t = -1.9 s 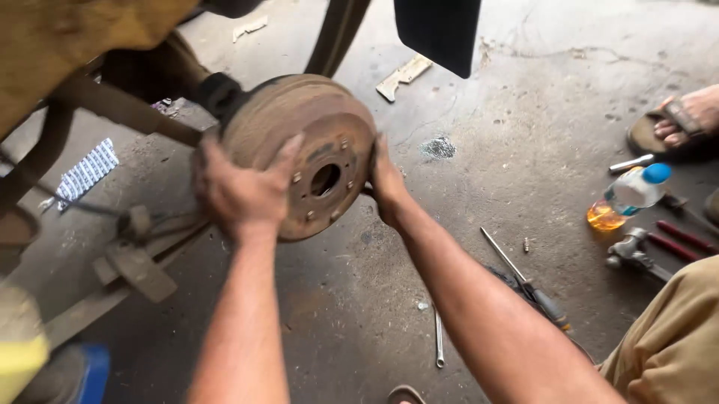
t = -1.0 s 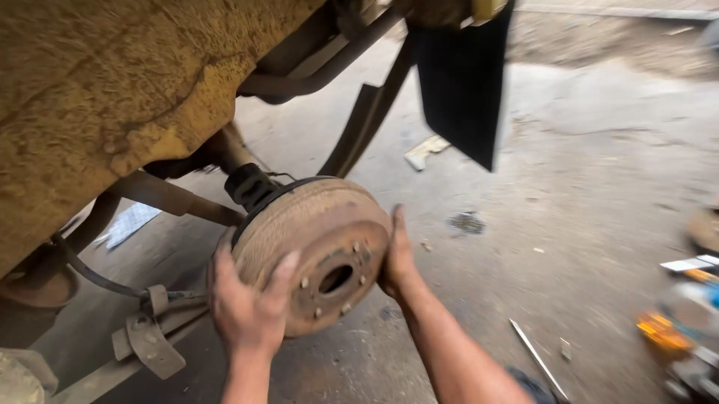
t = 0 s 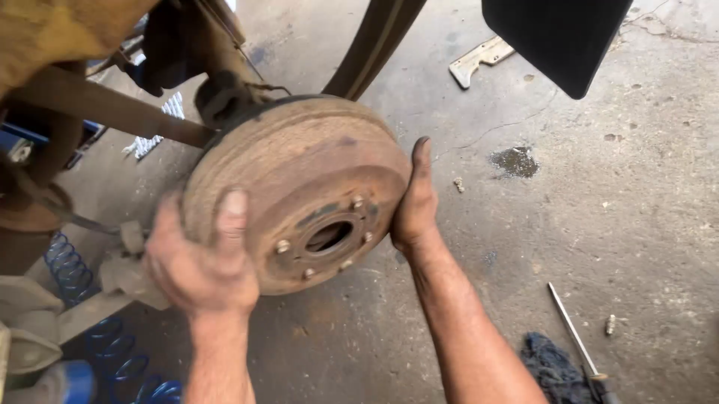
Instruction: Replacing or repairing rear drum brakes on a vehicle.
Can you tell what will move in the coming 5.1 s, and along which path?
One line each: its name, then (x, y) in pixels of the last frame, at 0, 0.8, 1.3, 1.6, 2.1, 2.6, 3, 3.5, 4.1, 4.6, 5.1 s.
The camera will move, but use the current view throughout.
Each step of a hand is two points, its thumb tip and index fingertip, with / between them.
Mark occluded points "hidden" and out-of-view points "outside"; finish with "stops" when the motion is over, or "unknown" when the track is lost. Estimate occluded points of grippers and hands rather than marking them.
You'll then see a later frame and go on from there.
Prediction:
rusty brake drum: (301, 196) (301, 195) (307, 201) (305, 195) (292, 208) (296, 206) (299, 198) (311, 193) (309, 194) (319, 195) (316, 196)
left hand: (237, 209)/(192, 200) (298, 222)/(169, 194) (297, 247)/(175, 224) (293, 244)/(176, 220) (300, 261)/(179, 242) (283, 268)/(188, 252) (290, 259)/(200, 254) (276, 261)/(160, 212) (285, 261)/(170, 218) (289, 264)/(166, 222) (289, 267)/(172, 222)
right hand: (425, 158)/(383, 164) (427, 142)/(398, 147) (422, 148)/(392, 154) (425, 157)/(407, 149) (380, 95)/(375, 104) (369, 95)/(375, 117) (380, 92)/(373, 108) (428, 156)/(408, 152) (425, 153)/(402, 154) (426, 160)/(402, 152) (434, 159)/(405, 153)

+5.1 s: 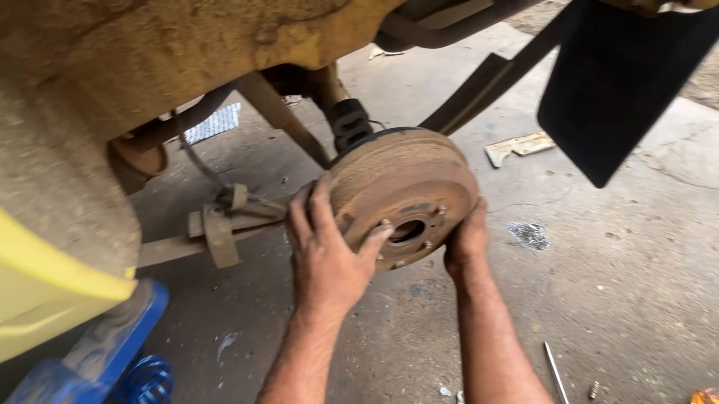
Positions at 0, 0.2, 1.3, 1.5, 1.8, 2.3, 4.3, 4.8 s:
rusty brake drum: (401, 199) (399, 199) (383, 204) (370, 199) (389, 209) (420, 209) (460, 214) (478, 235)
left hand: (391, 235)/(322, 179) (390, 232)/(322, 179) (449, 267)/(409, 222) (379, 250)/(306, 197) (374, 230)/(300, 192) (433, 201)/(369, 136) (420, 226)/(404, 165) unknown
right hand: (489, 199)/(460, 193) (486, 198)/(458, 197) (519, 229)/(505, 222) (466, 202)/(447, 195) (479, 198)/(445, 197) (494, 222)/(449, 209) (439, 180)/(435, 170) (372, 89)/(364, 81)

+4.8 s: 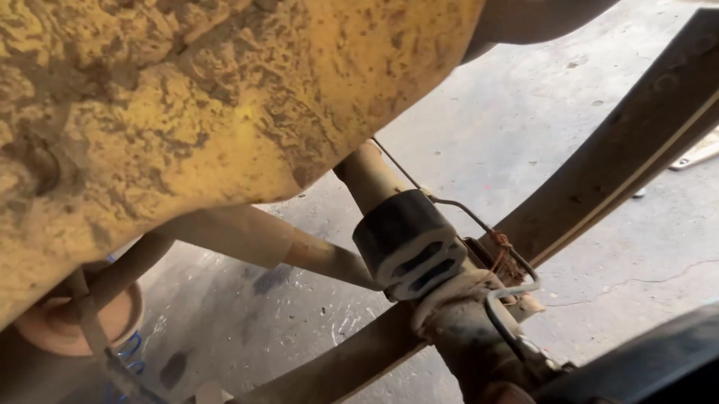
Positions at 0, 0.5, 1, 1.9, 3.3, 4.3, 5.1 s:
rusty brake drum: (668, 376) (613, 396) hidden hidden hidden hidden outside
right hand: (410, 143)/(396, 132) (631, 281)/(570, 247) outside unknown

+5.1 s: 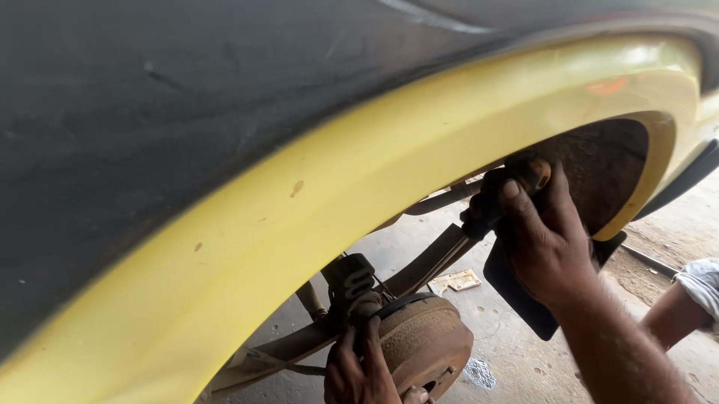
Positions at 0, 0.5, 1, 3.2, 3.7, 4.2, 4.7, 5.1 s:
rusty brake drum: (418, 350) (416, 346) (415, 346) hidden (414, 360) (404, 364) (406, 366) (410, 358)
long screwdriver with black and orange handle: (463, 239) (453, 226) (440, 240) (531, 267) (584, 320) (540, 398) (482, 373) (493, 374)
right hand: (513, 186)/(504, 156) (496, 155)/(483, 134) (473, 181)/(468, 162) (530, 226)/(529, 222) (551, 305)/(558, 304) (584, 316)/(586, 302) (529, 329)/(530, 337) (529, 334)/(525, 341)

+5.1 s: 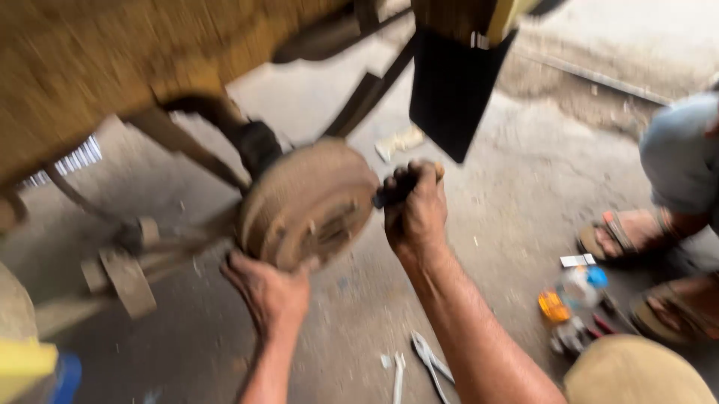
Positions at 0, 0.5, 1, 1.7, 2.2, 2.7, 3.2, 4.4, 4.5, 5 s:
rusty brake drum: (311, 208) (306, 208) (288, 219) (294, 205) (287, 215) (299, 212) (302, 196) (329, 220) (335, 219) (340, 224)
long screwdriver with black and orange handle: (376, 202) (363, 202) (276, 250) (265, 266) (279, 243) (326, 254) (310, 256) (435, 299) (429, 297) (387, 331)
left hand: (311, 262)/(228, 255) (314, 265)/(233, 248) (314, 267)/(227, 248) (309, 251)/(228, 233) (311, 266)/(225, 246) (314, 263)/(232, 249) (312, 256)/(230, 248) (330, 239)/(277, 165) (328, 240)/(276, 170) (331, 245)/(280, 165)
right hand: (416, 160)/(414, 168) (416, 161)/(424, 158) (309, 227)/(299, 202) (298, 252)/(289, 234) (318, 179)/(321, 174) (359, 185)/(349, 212) (370, 218)/(348, 237) (478, 284)/(447, 282) (458, 294)/(437, 297) (366, 343)/(352, 334)

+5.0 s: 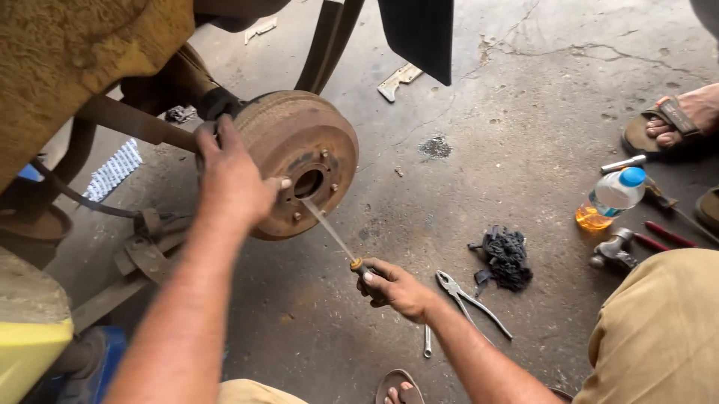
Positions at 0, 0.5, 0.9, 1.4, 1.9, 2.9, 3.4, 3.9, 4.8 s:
rusty brake drum: (292, 165) (297, 160) (298, 159) (293, 158) (295, 160) (279, 165) (266, 167) (257, 179) (257, 179)
long screwdriver with black and orange handle: (353, 260) (337, 204) (337, 200) (332, 200) (332, 202) (464, 268) (469, 305) stops
dark crumpled rag: (504, 258) (504, 258) (504, 258) (504, 258) (504, 258) (504, 258) (504, 258) (481, 209) (278, 235)
left hand: (291, 187)/(218, 118) (288, 189)/(217, 125) (289, 188)/(217, 125) (290, 190)/(219, 123) (292, 190)/(224, 127) (286, 158)/(209, 141) (279, 171)/(204, 139) (283, 241)/(220, 199) (265, 286)/(278, 244)
right hand: (364, 277)/(353, 271) (336, 229)/(338, 218) (330, 230)/(344, 238) (327, 228)/(333, 233) (333, 229)/(339, 224) (483, 277)/(499, 271) (486, 281)/(509, 256) (486, 196)/(490, 204) (312, 248)/(296, 230)

